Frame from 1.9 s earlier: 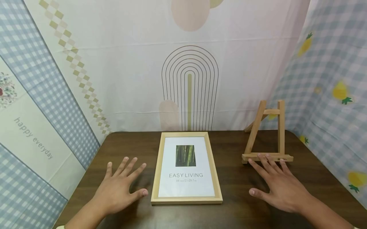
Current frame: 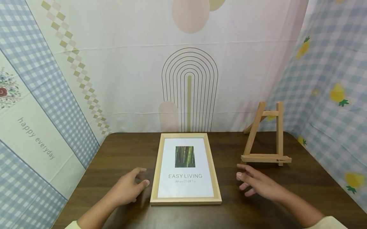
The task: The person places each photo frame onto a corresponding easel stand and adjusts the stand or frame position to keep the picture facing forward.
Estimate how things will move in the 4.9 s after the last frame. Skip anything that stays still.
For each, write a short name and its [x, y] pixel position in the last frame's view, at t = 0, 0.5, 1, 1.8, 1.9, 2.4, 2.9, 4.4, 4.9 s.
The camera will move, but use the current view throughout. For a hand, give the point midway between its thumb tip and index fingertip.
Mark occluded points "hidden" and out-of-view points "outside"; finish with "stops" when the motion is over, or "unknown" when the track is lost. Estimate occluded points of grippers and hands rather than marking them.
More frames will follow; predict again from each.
left hand: [149, 176] [151, 177] [154, 177] [156, 178] [157, 178] [157, 178] [159, 181] [157, 175] [158, 175]
right hand: [239, 168] [233, 170] [227, 172] [222, 174] [221, 174] [219, 175] [216, 179] [219, 173] [218, 174]

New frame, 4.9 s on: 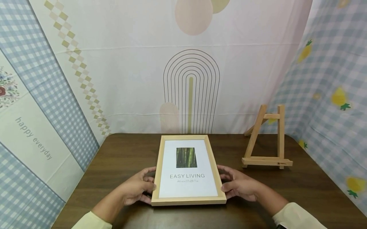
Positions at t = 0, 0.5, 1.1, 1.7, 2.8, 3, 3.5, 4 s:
light wooden photo frame: [187, 165] [187, 166] [187, 162] [188, 160] [189, 155] [190, 154] [190, 152] [190, 150]
left hand: [158, 177] [158, 177] [159, 175] [160, 173] [160, 169] [160, 168] [160, 166] [161, 164]
right hand: [219, 176] [219, 176] [220, 173] [221, 172] [222, 167] [223, 167] stops

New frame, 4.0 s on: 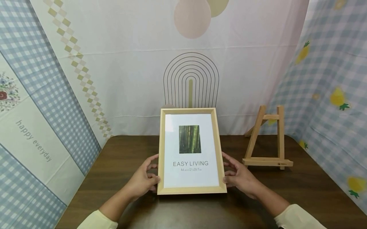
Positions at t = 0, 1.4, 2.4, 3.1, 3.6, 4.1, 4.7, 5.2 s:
light wooden photo frame: [190, 151] [192, 146] [193, 144] [194, 141] [195, 140] [196, 138] [197, 137] [199, 135]
left hand: [161, 165] [163, 162] [163, 162] [164, 160] [165, 158] [166, 157] [168, 156] [169, 154]
right hand: [223, 165] [224, 162] [225, 162] [227, 159] [227, 158] [228, 157] [230, 155] [231, 154]

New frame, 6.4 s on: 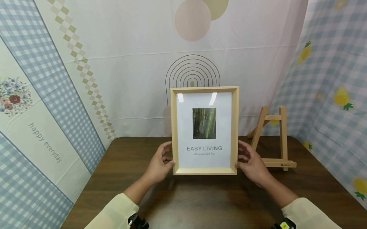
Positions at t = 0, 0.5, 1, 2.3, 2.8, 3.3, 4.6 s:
light wooden photo frame: [205, 133] [207, 132] [210, 130] [215, 128] [217, 127] [219, 127] [224, 125]
left hand: [175, 152] [178, 151] [180, 150] [185, 148] [187, 147] [189, 146] [194, 145]
right hand: [237, 152] [240, 150] [243, 149] [248, 146] [251, 146] [252, 146] [257, 145]

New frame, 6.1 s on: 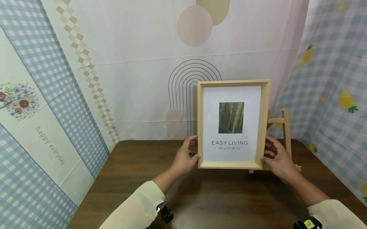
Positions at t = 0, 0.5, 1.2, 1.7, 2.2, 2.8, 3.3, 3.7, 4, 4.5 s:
light wooden photo frame: [231, 127] [233, 126] [236, 126] [236, 121] [239, 123] [242, 128] [243, 125] [244, 122] [243, 122] [246, 125]
left hand: [200, 146] [201, 145] [204, 144] [207, 140] [208, 141] [209, 146] [211, 143] [213, 141] [214, 141] [215, 144]
right hand: [264, 146] [266, 145] [269, 146] [267, 139] [270, 141] [276, 148] [275, 144] [275, 140] [275, 141] [279, 145]

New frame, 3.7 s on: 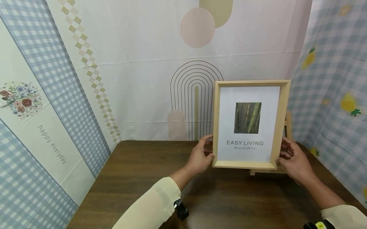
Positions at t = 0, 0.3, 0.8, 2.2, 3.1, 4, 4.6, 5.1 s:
light wooden photo frame: [247, 127] [247, 127] [250, 130] [256, 128] [260, 128] [263, 129] stops
left hand: [214, 145] [215, 145] [216, 148] [223, 146] [227, 146] [229, 147] stops
right hand: [281, 147] [280, 147] [284, 151] [288, 148] [292, 149] [296, 149] [298, 149] [299, 149]

